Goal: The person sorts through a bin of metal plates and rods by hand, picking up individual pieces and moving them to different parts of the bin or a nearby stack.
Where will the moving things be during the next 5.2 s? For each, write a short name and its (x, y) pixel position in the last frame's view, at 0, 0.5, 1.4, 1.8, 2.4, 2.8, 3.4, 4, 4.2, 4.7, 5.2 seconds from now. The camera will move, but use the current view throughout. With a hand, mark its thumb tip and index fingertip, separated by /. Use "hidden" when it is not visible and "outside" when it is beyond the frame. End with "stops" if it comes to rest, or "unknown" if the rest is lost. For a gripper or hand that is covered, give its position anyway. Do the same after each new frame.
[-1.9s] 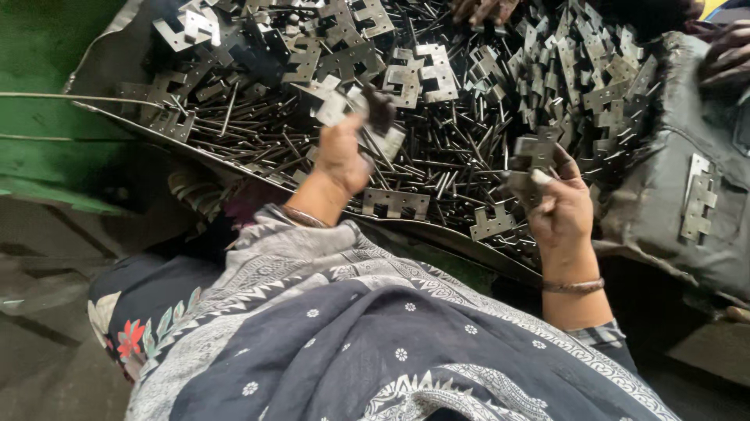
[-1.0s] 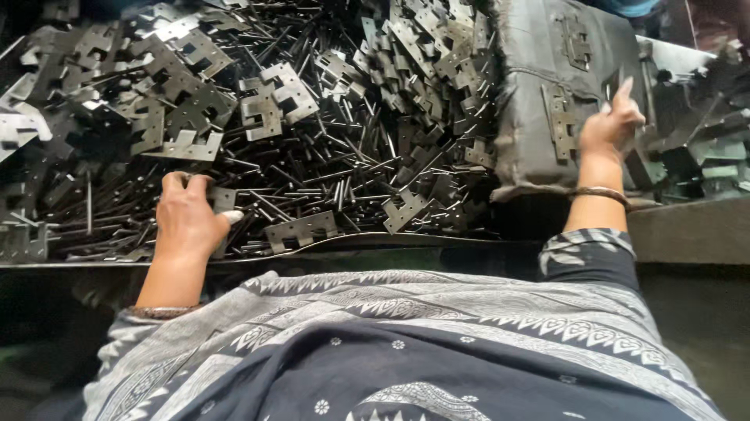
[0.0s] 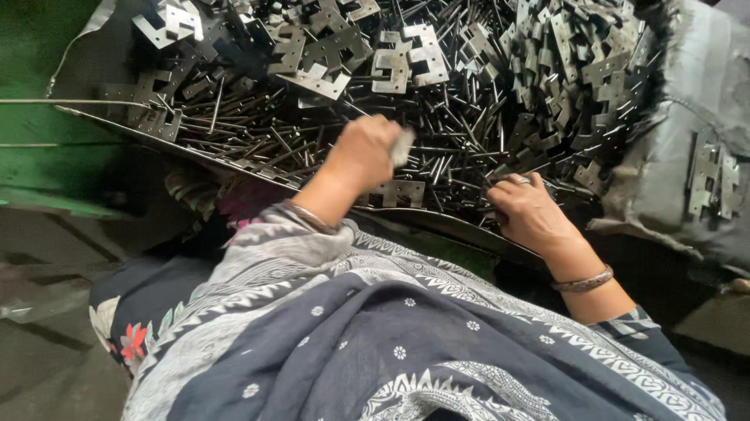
notched steel hinge plate: (401, 146) (366, 108) outside (743, 178) (743, 178) (743, 178) (743, 178) (743, 178) (743, 178) hidden hidden
notched steel hinge plate: (497, 187) (531, 137) outside (743, 178) (743, 178) (743, 178) (743, 178) (743, 178) (743, 178) hidden hidden
notched steel hinge plate: (396, 194) (396, 194) (415, 191) (387, 151) (295, 87) (354, 159) (316, 117) (372, 168) (395, 175) (404, 149) (748, 117)
notched steel hinge plate: hidden hidden hidden hidden hidden (580, 181) (489, 125) stops
notched steel hinge plate: hidden hidden hidden hidden hidden hidden (591, 135) (513, 132) (454, 175) (404, 152) outside
notched steel hinge plate: (319, 82) (319, 82) (319, 82) (319, 82) (319, 82) (319, 82) (319, 82) (319, 82) (319, 82) (319, 82) (352, 112)
left hand: (396, 141)/(400, 129) (384, 86)/(390, 79) (406, 191)/(412, 174) (389, 141)/(398, 133) (310, 118)/(302, 44) (345, 161)/(346, 151) (346, 128)/(343, 122) (385, 148)/(400, 129) (403, 156)/(423, 139) (396, 137)/(411, 150) (356, 132)/(354, 108)
right hand: (503, 216)/(492, 200) (549, 160)/(554, 131) (734, 164)/outside (539, 213)/(541, 168) (549, 215)/(542, 179) (604, 172)/(585, 146) (592, 130)/(592, 109) (539, 149)/(534, 129) (491, 165)/(474, 151) (420, 187)/(411, 138) (715, 164)/outside

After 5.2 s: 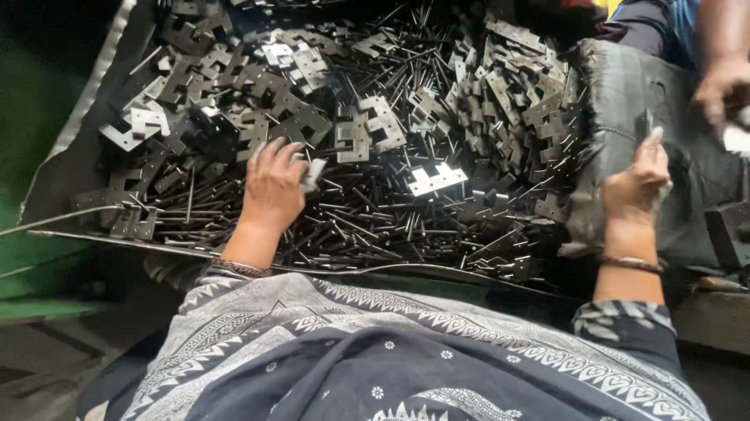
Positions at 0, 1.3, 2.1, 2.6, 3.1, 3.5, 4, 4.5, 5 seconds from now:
notched steel hinge plate: (437, 179) (452, 203) (404, 197) (675, 160) (674, 192) hidden hidden hidden hidden
notched steel hinge plate: (307, 172) (326, 187) (393, 196) (674, 160) (674, 192) hidden hidden hidden hidden
notched steel hinge plate: hidden (313, 144) (313, 144) (310, 148) (397, 166) (276, 185) (305, 181) (258, 159) (361, 224)
notched steel hinge plate: hidden hidden hidden hidden (492, 74) (457, 152) (467, 203) (452, 188) (373, 230)
left hand: (314, 188)/(308, 167) (305, 161)/(329, 157) (370, 211)/(371, 187) (296, 174)/(302, 149) (345, 177)/(350, 171) (264, 148)/(280, 147) (299, 167)/(309, 160) (292, 154)/(295, 151) (370, 199)/(387, 192)
right hand: (632, 171)/(653, 133) (464, 200)/(458, 190) (413, 220)/(406, 172) (656, 186)/(676, 154) (463, 122)/(471, 93) (463, 169)/(445, 140) (496, 178)/(491, 161) (466, 168)/(453, 159) (403, 229)/(388, 182)

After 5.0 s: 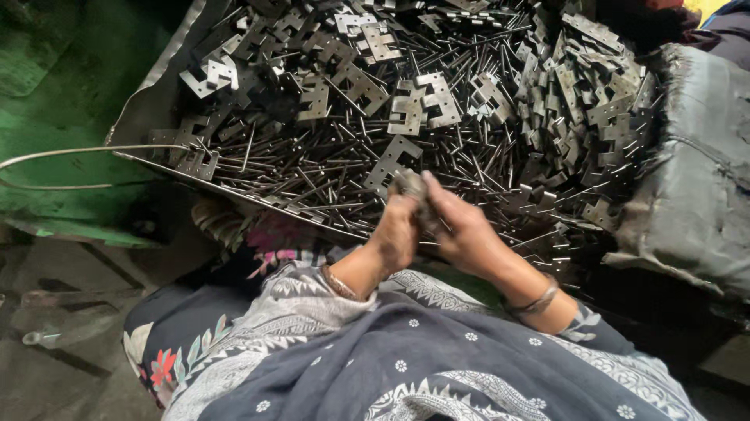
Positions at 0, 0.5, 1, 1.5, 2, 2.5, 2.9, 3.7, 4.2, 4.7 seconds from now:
notched steel hinge plate: (412, 193) outside (723, 207) (723, 207) (723, 207) hidden hidden hidden hidden hidden
notched steel hinge plate: (422, 201) outside (723, 207) (723, 207) (723, 207) hidden hidden hidden hidden hidden
notched steel hinge plate: (393, 164) (410, 166) (348, 167) (406, 169) (368, 151) (505, 170) (731, 163) (709, 199) stops
notched steel hinge plate: hidden hidden hidden (521, 124) (529, 151) (508, 168) (732, 163) (709, 199) stops
notched steel hinge plate: (407, 108) (407, 108) (407, 108) (407, 108) (407, 108) (407, 108) (411, 135) (403, 143) (390, 145) (463, 176)
notched steel hinge plate: hidden hidden hidden hidden hidden hidden hidden (525, 128) (546, 160) (471, 181)
left hand: (413, 180)/(429, 176) (405, 187)/(388, 156) (354, 159)/(349, 139) (394, 165)/(403, 158) (377, 135)/(387, 127) (446, 179)/(442, 148) (402, 163)/(416, 147) (394, 145)/(401, 133) (403, 132)/(408, 124) (460, 156)/(459, 164)
right hand: (442, 214)/(435, 165) (703, 200)/(717, 181) (515, 140)/(497, 109) (517, 141)/(514, 123) (529, 151)/(535, 114) (519, 185)/(514, 155) (704, 196)/(729, 165) (519, 137)/(517, 121) (554, 153)/(566, 126) (475, 199)/(476, 151)

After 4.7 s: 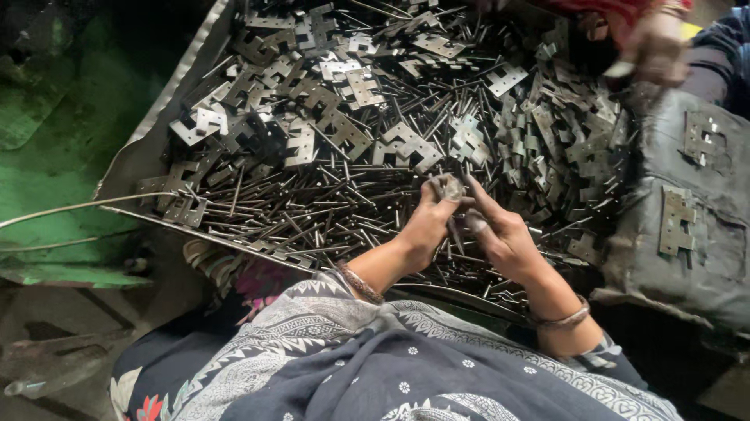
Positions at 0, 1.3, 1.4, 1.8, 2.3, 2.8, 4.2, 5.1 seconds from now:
notched steel hinge plate: (451, 205) (712, 238) (712, 238) (712, 238) hidden hidden hidden hidden
notched steel hinge plate: (457, 210) (712, 238) (712, 238) (712, 238) hidden hidden hidden hidden
notched steel hinge plate: (412, 145) (412, 145) (412, 145) (412, 145) (412, 145) (412, 145) hidden (332, 138)
notched steel hinge plate: (390, 154) (359, 174) (337, 165) (402, 191) (342, 168) (364, 203) (682, 210) hidden
notched steel hinge plate: (469, 139) (457, 129) (456, 129) (461, 141) (464, 148) (502, 145) (687, 208) hidden
left hand: (449, 184)/(449, 190) (372, 175)/(370, 157) (314, 145)/(326, 134) (387, 189)/(391, 181) (352, 166)/(346, 155) (370, 192)/(381, 173) (403, 161)/(420, 141) (318, 185)/(300, 147)
right hand: (466, 224)/(464, 178) (451, 145)/(457, 110) (452, 145)/(455, 114) (455, 154)/(455, 130) (459, 170)/(454, 146) (516, 159)/(512, 132) (673, 218)/(670, 201) (495, 211)/(495, 195)

